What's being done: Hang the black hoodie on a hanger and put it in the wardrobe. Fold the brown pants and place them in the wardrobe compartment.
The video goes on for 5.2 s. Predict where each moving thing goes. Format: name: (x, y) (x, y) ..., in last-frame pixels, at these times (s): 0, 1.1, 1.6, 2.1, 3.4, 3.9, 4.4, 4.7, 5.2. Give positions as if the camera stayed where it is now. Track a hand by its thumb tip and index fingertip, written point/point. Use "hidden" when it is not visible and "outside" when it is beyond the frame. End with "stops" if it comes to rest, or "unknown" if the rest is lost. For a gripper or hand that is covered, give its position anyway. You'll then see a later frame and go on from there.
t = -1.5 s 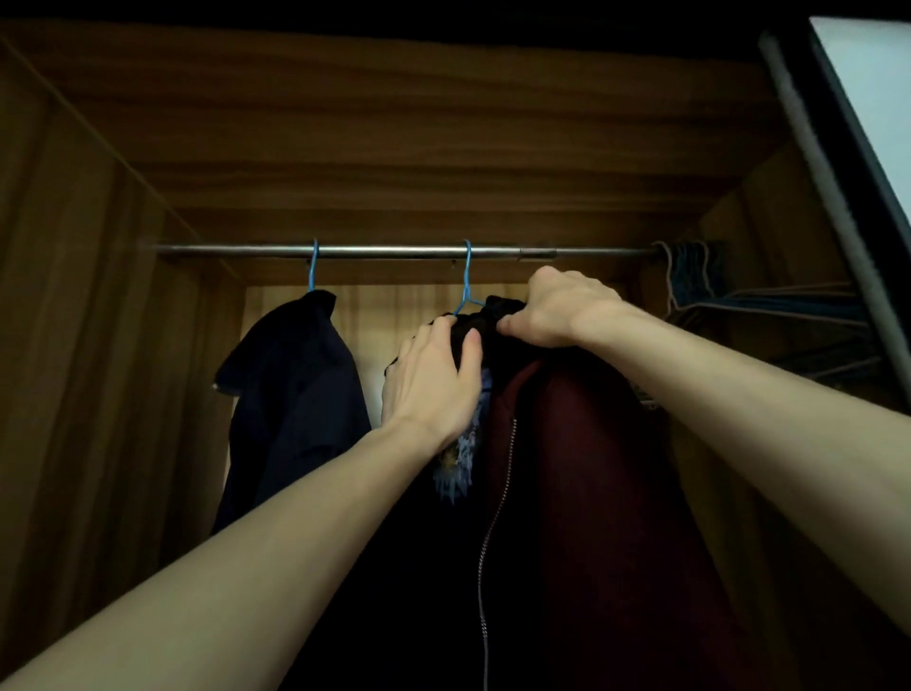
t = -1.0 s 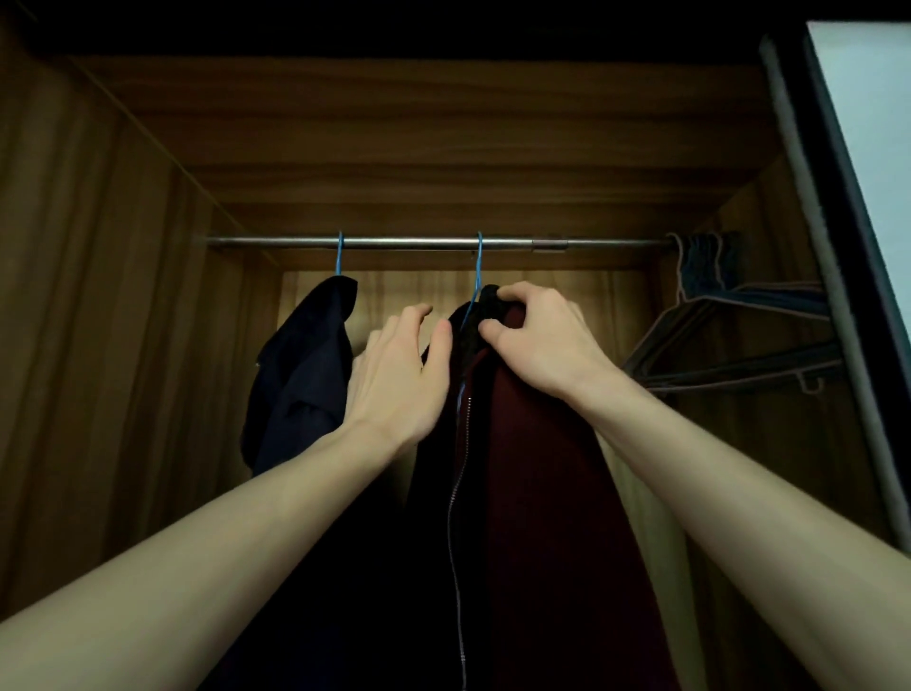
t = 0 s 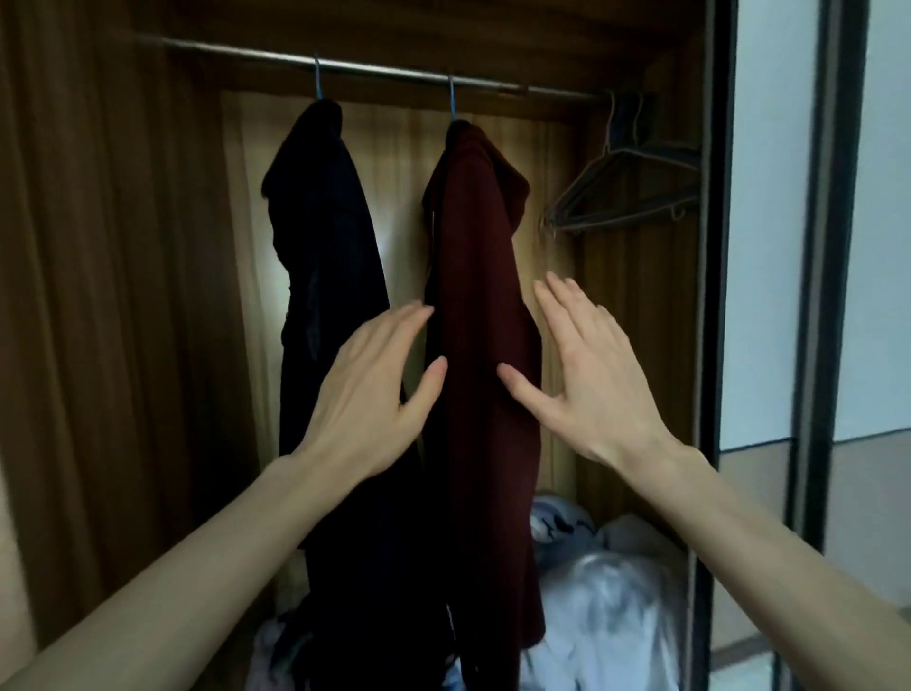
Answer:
left hand: (440, 359)/(428, 307) outside outside unknown
right hand: (502, 365)/(540, 281) outside outside unknown

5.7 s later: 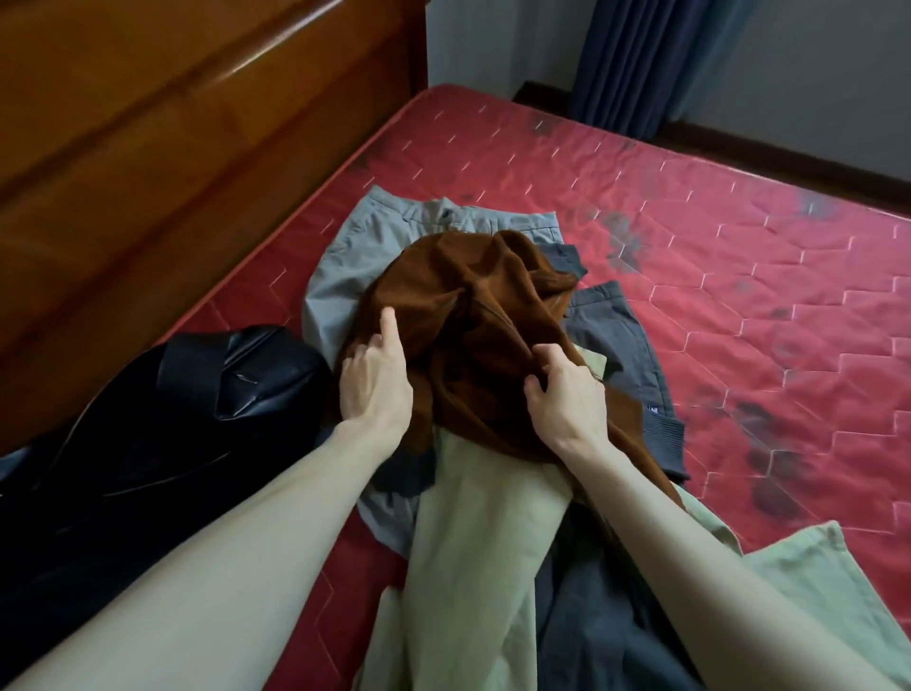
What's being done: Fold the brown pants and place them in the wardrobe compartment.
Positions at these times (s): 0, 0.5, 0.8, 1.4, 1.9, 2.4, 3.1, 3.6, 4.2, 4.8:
brown garment with grey trim: (473, 335) (489, 361) (516, 408) outside outside outside outside hidden hidden hidden
left hand: (388, 366)/(385, 308) (435, 390)/(426, 358) (511, 451)/(492, 461) outside outside/(690, 656) (639, 613)/(643, 550) outside unknown
right hand: (534, 375)/(537, 347) (640, 460)/(642, 487) (783, 634)/(768, 655) outside (740, 652)/(749, 610) (681, 592)/(702, 582) outside unknown

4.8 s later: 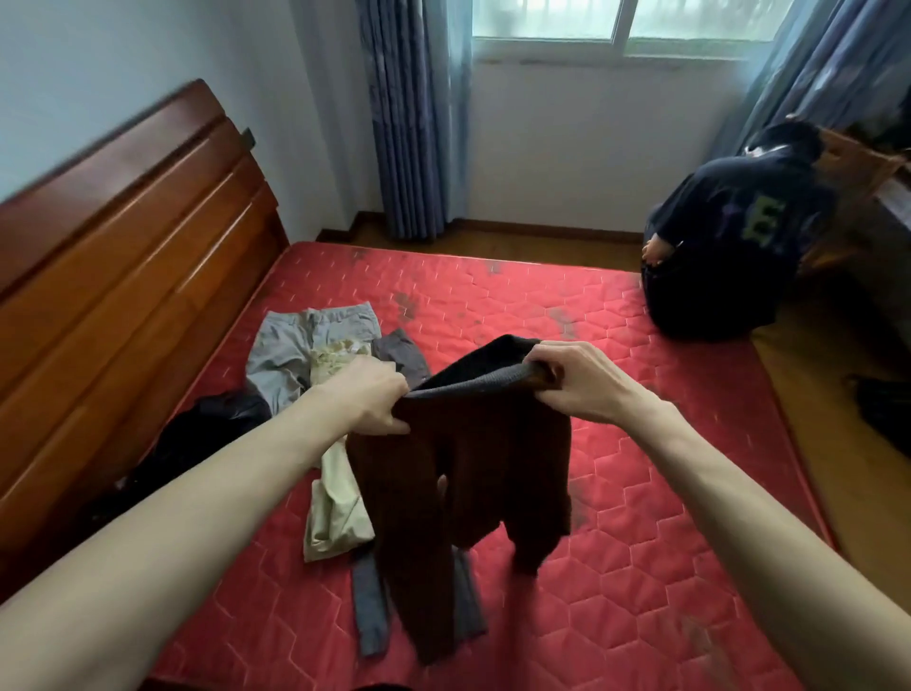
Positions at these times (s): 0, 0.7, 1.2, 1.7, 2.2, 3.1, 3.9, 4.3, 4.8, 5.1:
brown garment with grey trim: (467, 463) (425, 470) (426, 469) (423, 457) (456, 444) (442, 408) (496, 412) (484, 475) (462, 432) (470, 425)
left hand: (414, 426)/(393, 402) (358, 366)/(346, 366) (371, 357)/(377, 359) (400, 355)/(405, 362) (397, 381)/(397, 371) (407, 303)/(379, 306) (478, 281)/(476, 302) (521, 305)/(539, 330) (509, 311)/(535, 318) (490, 295)/(491, 289)
right hand: (542, 391)/(532, 381) (551, 403)/(559, 406) (529, 421)/(550, 414) (529, 395)/(539, 389) (533, 337)/(559, 318) (576, 308)/(588, 322) (563, 271)/(573, 306) (544, 306)/(515, 324) (532, 317)/(541, 294) (513, 304)/(510, 288)

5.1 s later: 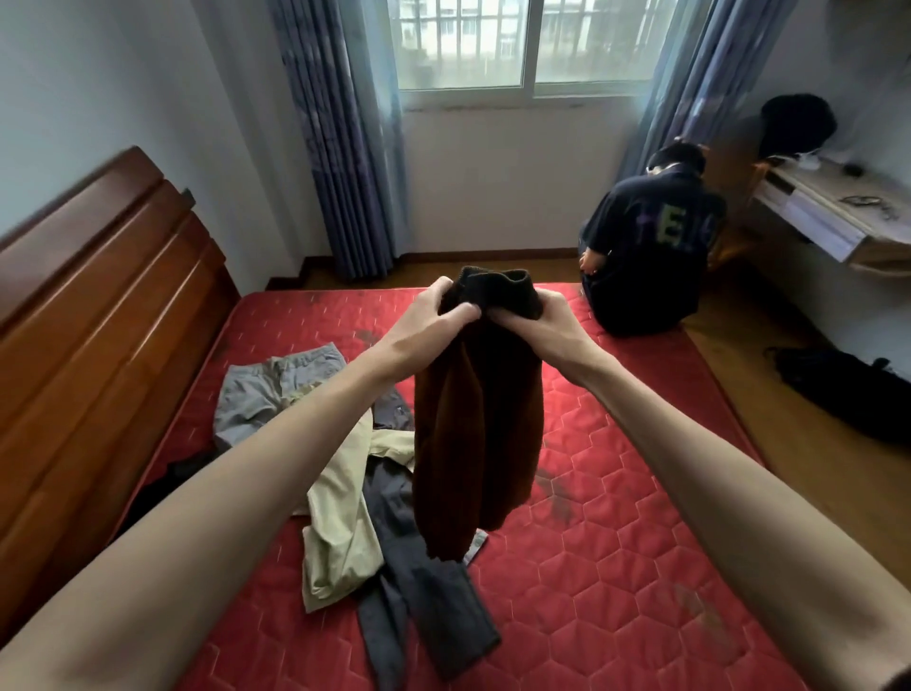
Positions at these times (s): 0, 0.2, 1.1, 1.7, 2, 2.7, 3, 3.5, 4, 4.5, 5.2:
brown garment with grey trim: (480, 416) (502, 423) (632, 422) (676, 484) (635, 467) (563, 445) (537, 451) (532, 450) (534, 449) (533, 456) (530, 461)
left hand: (474, 309)/(472, 305) (460, 365)/(469, 332) (551, 393)/(535, 391) (603, 393)/(595, 404) (601, 421)/(584, 430) (521, 407)/(512, 416) (497, 409)/(488, 413) (495, 427)/(485, 427) (485, 426)/(486, 432) (489, 437)/(482, 450) (465, 477)/(459, 485)
right hand: (493, 315)/(488, 302) (498, 314)/(494, 285) (687, 340)/(696, 335) (747, 346)/(758, 344) (667, 383)/(679, 382) (584, 364)/(595, 365) (557, 383)/(567, 371) (539, 440)/(546, 419) (506, 438)/(496, 454) (484, 453)/(483, 463) (486, 455)/(472, 467)

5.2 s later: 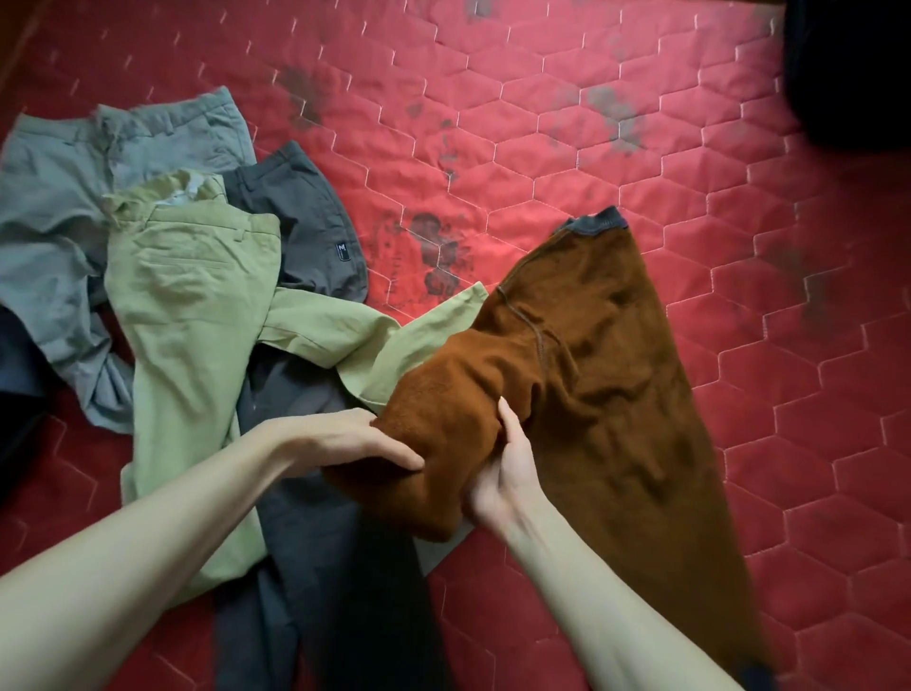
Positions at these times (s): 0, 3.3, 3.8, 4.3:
brown garment with grey trim: (598, 435) (575, 405) (581, 420) (594, 455)
left hand: (428, 463)/(418, 462) (269, 552)/(242, 548) (253, 514)/(234, 503) (273, 519)/(250, 507)
right hand: (493, 395)/(460, 405) (610, 463)/(630, 414) unknown

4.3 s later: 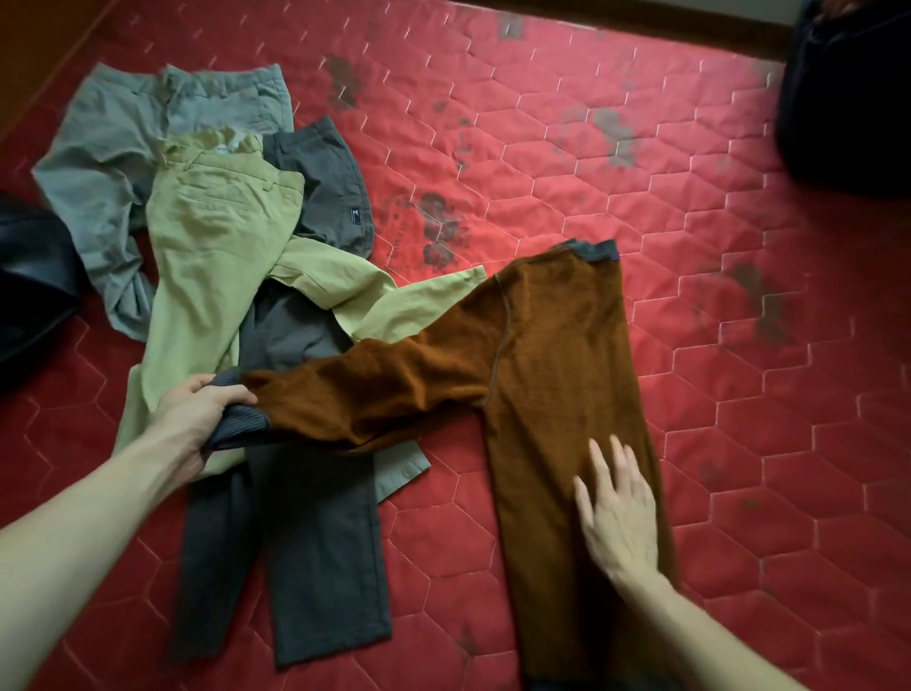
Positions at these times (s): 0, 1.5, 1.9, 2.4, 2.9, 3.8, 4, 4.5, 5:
left hand: (257, 403)/(240, 386) (514, 327)/(502, 298) (555, 362)/(566, 320) (543, 298)/(539, 311) (558, 356)/(566, 323) (575, 442)/(593, 399) (552, 491)/(589, 454) (545, 584)/(592, 581) (575, 543)/(581, 536)
right hand: (584, 475)/(601, 441) (710, 262)/(712, 267) (685, 286)/(676, 291) (521, 341)/(528, 309) (570, 319)/(610, 282) (619, 368)/(630, 323) (628, 459)/(618, 418) (700, 603)/(640, 574) (670, 579)/(639, 546)

